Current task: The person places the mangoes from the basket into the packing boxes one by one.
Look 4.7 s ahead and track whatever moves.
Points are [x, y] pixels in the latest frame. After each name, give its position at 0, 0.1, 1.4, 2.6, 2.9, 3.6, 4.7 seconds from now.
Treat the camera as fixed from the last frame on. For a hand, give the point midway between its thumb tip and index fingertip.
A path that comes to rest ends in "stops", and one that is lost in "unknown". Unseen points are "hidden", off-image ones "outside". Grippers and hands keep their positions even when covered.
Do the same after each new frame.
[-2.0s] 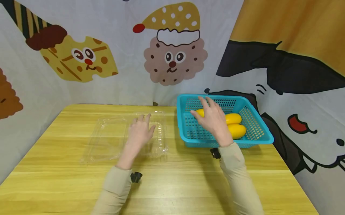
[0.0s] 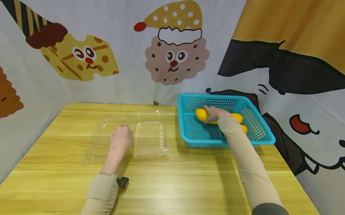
yellow mango: [206, 116] [205, 114] [171, 103] [147, 123] [145, 126] [143, 127] [147, 128]
right hand: [204, 117] [203, 115] [171, 104] [147, 120] [146, 122] [146, 124] [191, 101]

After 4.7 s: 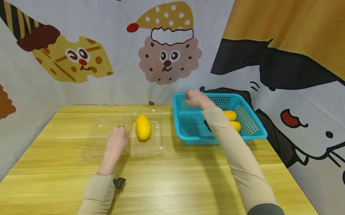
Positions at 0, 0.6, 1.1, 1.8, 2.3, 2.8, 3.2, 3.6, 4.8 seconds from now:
yellow mango: [229, 116] [229, 116] [229, 116] [220, 115] [217, 115] [213, 109] [204, 104] [194, 103] [154, 112]
right hand: [185, 100] [213, 106] [226, 114] [222, 114] [219, 113] [214, 109] [205, 105] [195, 104] [156, 112]

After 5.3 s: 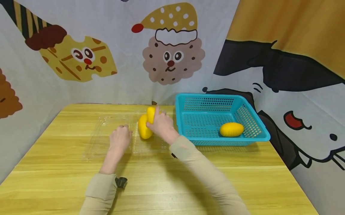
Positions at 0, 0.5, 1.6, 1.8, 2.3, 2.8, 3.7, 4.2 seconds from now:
yellow mango: [153, 117] [153, 119] [156, 126] stops
right hand: [152, 115] [153, 116] [154, 113] [159, 108] [185, 106] [214, 120] [232, 131] [229, 127]

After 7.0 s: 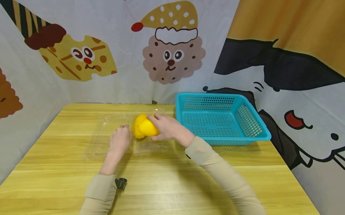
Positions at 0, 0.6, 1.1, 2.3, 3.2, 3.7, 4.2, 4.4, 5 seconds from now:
yellow mango: [149, 128] [144, 140] [144, 142] [139, 144] stops
clear plastic clamshell box: [129, 134] [129, 135] [128, 134] [129, 133] [127, 130] [138, 130] [143, 130] stops
left hand: [130, 132] [130, 132] [130, 130] [91, 145] [87, 120] [123, 110] [134, 121] [133, 124] [130, 125]
right hand: [149, 128] [143, 140] [144, 139] [167, 127] [164, 129] [163, 127] [163, 124] stops

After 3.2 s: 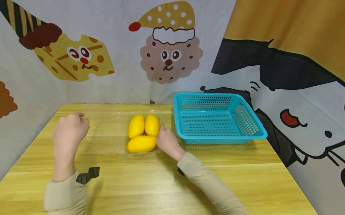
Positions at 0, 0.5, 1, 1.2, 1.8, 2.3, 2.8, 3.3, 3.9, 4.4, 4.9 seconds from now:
clear plastic clamshell box: [125, 130] [136, 130] [141, 130] [143, 131] [141, 133] stops
left hand: [85, 120] [121, 110] [133, 121] [131, 124] [128, 125] [125, 126] stops
right hand: [162, 129] [161, 127] [161, 124] [161, 124] [160, 124] [158, 120] [155, 116] stops

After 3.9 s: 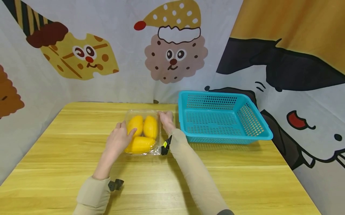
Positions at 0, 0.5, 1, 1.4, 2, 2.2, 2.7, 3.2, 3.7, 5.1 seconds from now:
right hand: [161, 116] [160, 116] [160, 115] [161, 119] [161, 139] [160, 147] [158, 154] stops

